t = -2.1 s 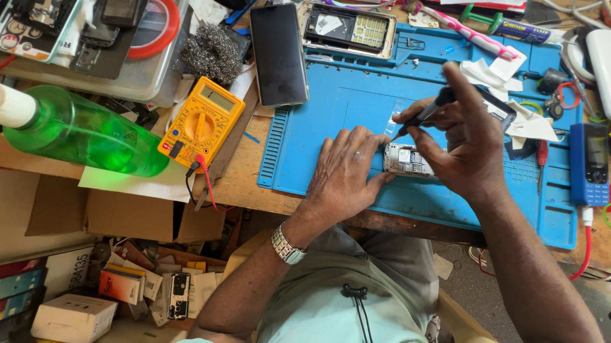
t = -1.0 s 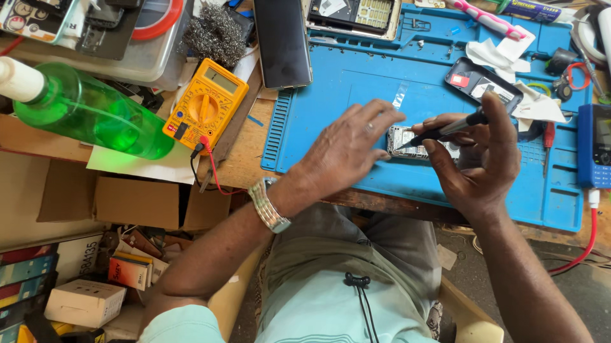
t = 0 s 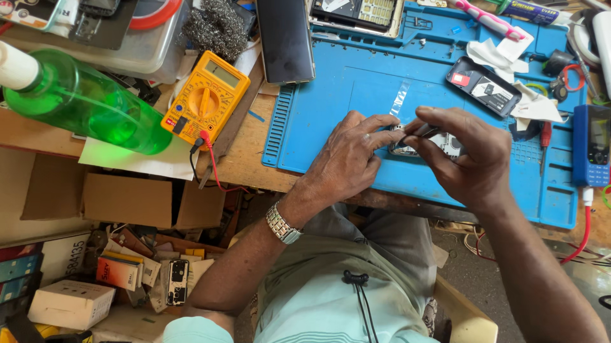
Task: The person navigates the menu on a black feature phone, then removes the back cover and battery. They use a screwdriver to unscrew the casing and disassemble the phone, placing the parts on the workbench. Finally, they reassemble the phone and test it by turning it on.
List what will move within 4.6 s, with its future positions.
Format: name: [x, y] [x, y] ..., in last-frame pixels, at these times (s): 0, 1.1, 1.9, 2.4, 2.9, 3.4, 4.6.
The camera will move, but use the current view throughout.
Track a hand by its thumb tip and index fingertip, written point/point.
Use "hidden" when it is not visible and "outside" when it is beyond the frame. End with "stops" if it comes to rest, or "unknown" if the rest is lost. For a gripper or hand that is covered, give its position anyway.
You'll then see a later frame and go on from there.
black and silver screwdriver: [422, 131] [416, 127] [419, 129] [418, 130] [431, 130] [449, 123] [502, 127]
left hand: [374, 156]/[400, 134] [373, 151]/[402, 135] [372, 154]/[405, 134] [376, 154]/[404, 135] [376, 153]/[407, 135] [376, 155]/[407, 131] [405, 159]/[424, 114]
right hand: [406, 139]/[418, 103] [408, 141]/[412, 100] [424, 139]/[430, 101] [419, 146]/[426, 99] [418, 145]/[441, 93] [431, 141]/[484, 83] [472, 131]/[560, 102]

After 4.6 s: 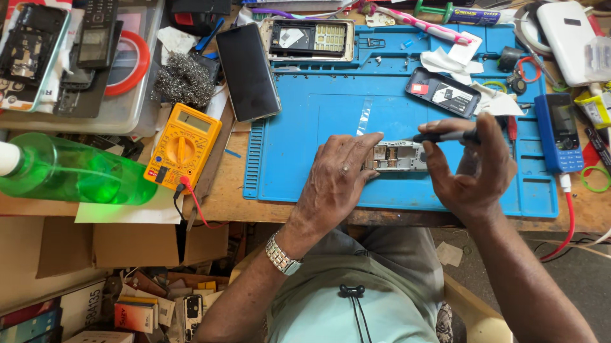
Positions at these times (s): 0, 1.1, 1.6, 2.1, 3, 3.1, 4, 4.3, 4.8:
black and silver screwdriver: [447, 136] [420, 129] [414, 118] [416, 122] [422, 119] [416, 118] [422, 118] [427, 121] [431, 120]
left hand: [373, 175]/[379, 132] [372, 172]/[376, 135] [374, 174]/[375, 136] [374, 174]/[376, 137] [374, 173]/[377, 135] [374, 171]/[378, 135] [370, 179]/[386, 142] stops
right hand: [426, 141]/[484, 110] [401, 140]/[417, 100] [407, 131]/[411, 89] [417, 131]/[416, 91] [414, 127]/[412, 90] [418, 130]/[417, 93] [421, 129]/[422, 81] [422, 134]/[435, 84] [422, 141]/[442, 87]

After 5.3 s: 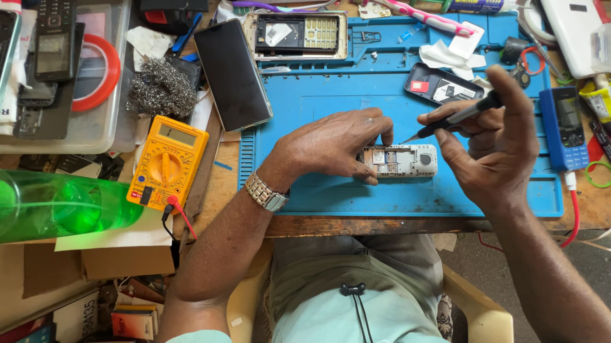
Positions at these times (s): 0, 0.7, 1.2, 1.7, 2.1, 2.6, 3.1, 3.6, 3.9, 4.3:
black and silver screwdriver: [454, 118] [472, 126] [451, 165] [436, 165] [433, 160] [427, 163] [428, 158] [432, 155] [438, 154] [441, 151]
left hand: [375, 187]/[383, 146] [331, 155]/[330, 144] [376, 178]/[391, 145] [375, 178]/[390, 147] [378, 180]/[398, 147] [411, 185]/[419, 163] [420, 179]/[432, 134] [423, 180]/[437, 125] [426, 183]/[440, 124] [430, 184]/[451, 126]
right hand: [436, 131]/[493, 72] [446, 144]/[511, 108] [430, 174]/[481, 143] [413, 175]/[450, 152] [415, 172]/[440, 142] [422, 171]/[435, 142] [420, 173]/[436, 136] [429, 166]/[444, 132] [433, 162]/[452, 130] [436, 165]/[459, 127]

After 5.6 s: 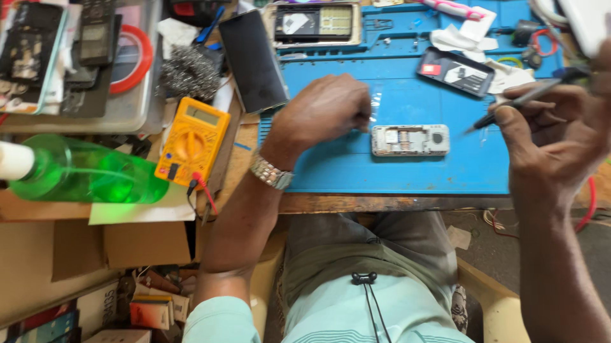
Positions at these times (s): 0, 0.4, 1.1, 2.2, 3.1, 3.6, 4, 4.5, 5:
black feature phone: [410, 140] [410, 134] [366, 41] [390, 51] [386, 53] [387, 40] [387, 19] [378, 39] [379, 40]
black and silver screwdriver: [520, 100] [480, 114] [452, 143] [452, 143] [452, 143] [452, 143] [452, 143] [452, 143] [540, 82]
phone battery with black and white label: [466, 77] [466, 77] [454, 63] [393, 50] [383, 59] [385, 52] hidden hidden hidden
left hand: [368, 125]/[367, 118] [390, 159]/[403, 115] [379, 47]/[365, 5] [355, 25]/[401, 16] [358, 28]/[395, 14] [363, 18]/outside [374, 30]/outside [389, 59]/[378, 22] [393, 61]/[383, 26]
right hand: [485, 122]/[561, 59] [473, 133]/[485, 91] [459, 80]/[471, 60] [410, 36]/[406, 19] [397, 57]/[392, 33] [387, 77]/[387, 44] [392, 57]/[391, 23] [439, 102]/[447, 70] [526, 102]/[538, 74]

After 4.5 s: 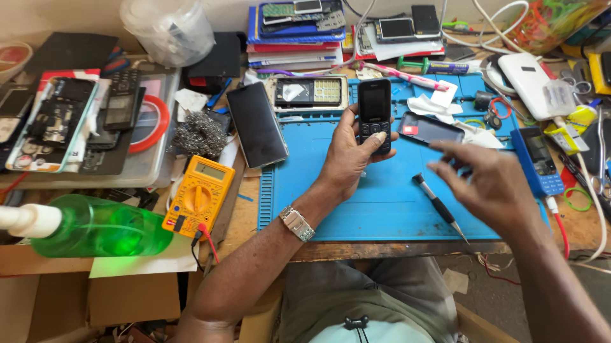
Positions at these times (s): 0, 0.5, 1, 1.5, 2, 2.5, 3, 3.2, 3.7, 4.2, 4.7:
black feature phone: [374, 116] [377, 117] [381, 115] [381, 120] [383, 119] [389, 124] [384, 123] [384, 129] [377, 117] [392, 131] [395, 134]
black and silver screwdriver: [439, 206] [521, 151] [522, 164] stops
left hand: [383, 133]/[373, 104] [387, 134]/[378, 107] [391, 133]/[382, 107] [387, 137]/[381, 111] [390, 135]/[382, 107] [397, 141]/[390, 113] [392, 140]/[385, 113] [392, 144]/[384, 115] [364, 115]/[377, 106] [384, 128]/[395, 86] [385, 108]/[386, 100]
right hand: [428, 168]/[432, 143] [501, 170]/[507, 148] [564, 140]/[576, 113] [384, 131]/[382, 115] [391, 137]/[390, 122] [426, 122]/[426, 108] [426, 118]/[428, 104] [435, 108]/[437, 92] [414, 107]/[407, 94] [393, 127]/[398, 107] [401, 104]/[394, 100]

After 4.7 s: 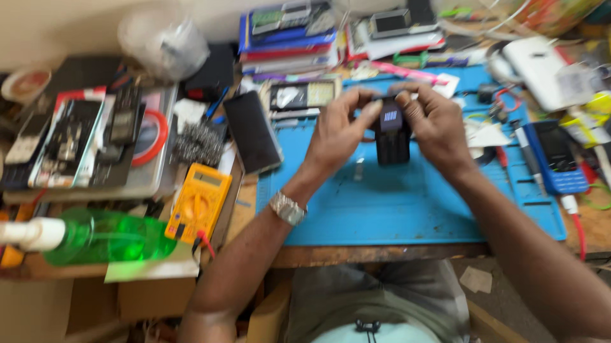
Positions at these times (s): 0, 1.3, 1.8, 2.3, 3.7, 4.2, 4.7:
black feature phone: [392, 131] [440, 79] [439, 76] [440, 62] [395, 87] stops
left hand: [378, 105]/[382, 97] [352, 172]/[334, 169] [361, 166]/[342, 159] [439, 315]/[458, 322] [379, 108]/[387, 81] [379, 112]/[383, 77] [381, 111]/[383, 74]
right hand: [397, 100]/[391, 96] [442, 72]/[439, 73] [443, 72]/[438, 71] [450, 66]/[436, 49] [408, 106]/[397, 71] [410, 106]/[400, 70] [405, 109]/[399, 71]

